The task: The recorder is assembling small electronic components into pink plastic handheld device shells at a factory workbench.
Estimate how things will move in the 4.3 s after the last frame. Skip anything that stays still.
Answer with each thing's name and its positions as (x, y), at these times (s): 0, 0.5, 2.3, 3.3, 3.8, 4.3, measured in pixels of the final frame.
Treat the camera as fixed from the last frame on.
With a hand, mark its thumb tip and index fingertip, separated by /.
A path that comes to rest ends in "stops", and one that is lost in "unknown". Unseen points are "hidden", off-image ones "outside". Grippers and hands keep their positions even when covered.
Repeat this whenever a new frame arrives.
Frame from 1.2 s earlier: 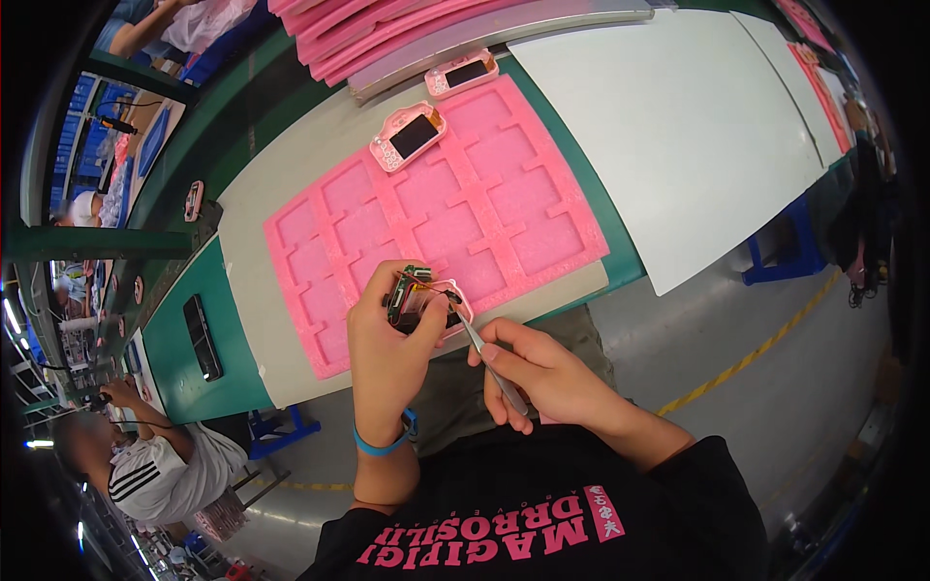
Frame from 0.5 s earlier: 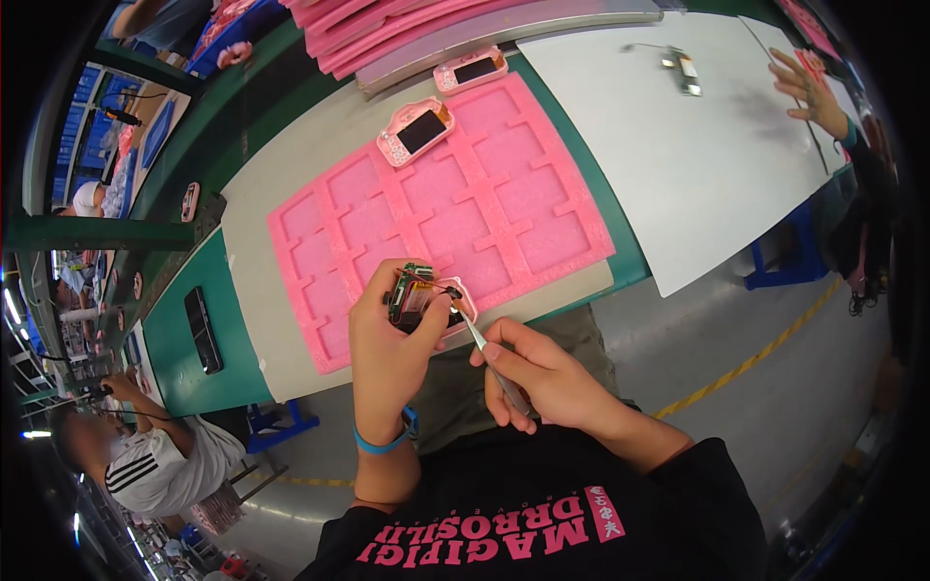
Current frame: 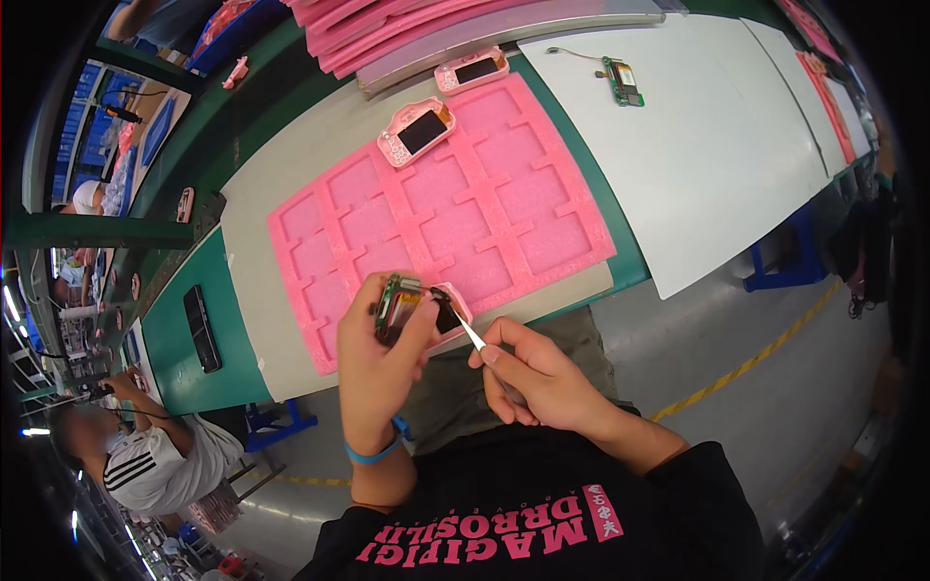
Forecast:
metal tweezers: (487, 353) (481, 358) hidden (475, 288) (472, 294) (475, 278)
green circuit board with battery: (397, 306) (418, 345) (425, 321) (385, 322) (384, 322) (391, 308)
pink handheld device shell: (446, 311) (446, 311) (428, 322) (399, 314) stops
left hand: (425, 312)/(418, 291) (432, 345)/(435, 320) (423, 280)/(451, 265) (455, 327)/(423, 270) (459, 326)/(423, 269) (455, 322)/(416, 264)
right hand: (486, 353)/(477, 364) (494, 373)/(492, 372) (514, 297)/(503, 267) (479, 300)/(452, 267) (486, 304)/(452, 271) (478, 299)/(459, 259)

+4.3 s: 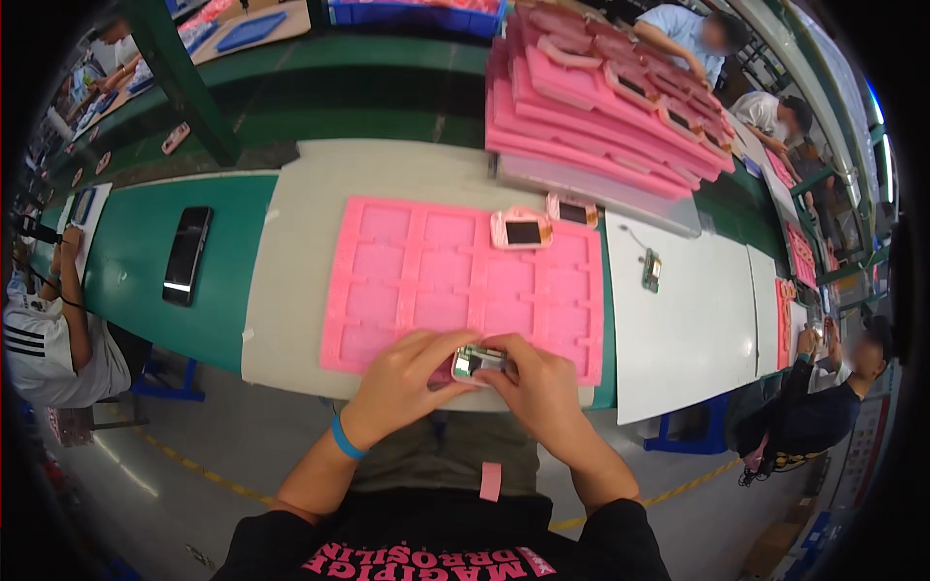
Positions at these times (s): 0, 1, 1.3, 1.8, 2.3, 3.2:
metal tweezers: (497, 363) (638, 303) (642, 295) (642, 331) hidden hidden
green circuit board with battery: (477, 362) (381, 113) stops
pink handheld device shell: (478, 365) (381, 113) stops
pink handheld device shell: (522, 229) (514, 233) (504, 329) (488, 352) stops
green circuit board with battery: (651, 270) (651, 270) (651, 270) (651, 270) (606, 375) (510, 466)
left hand: (473, 389)/(474, 334) (493, 255)/(502, 243) (477, 348)/(486, 338) (511, 470)/(519, 459) (562, 434)/(569, 422) (508, 478)/(508, 468)
right hand: (490, 379)/(493, 343) (633, 306)/(645, 293) (635, 301)/(650, 288) (633, 332)/(641, 324) (603, 399)/(609, 385) (512, 457)/(511, 450)

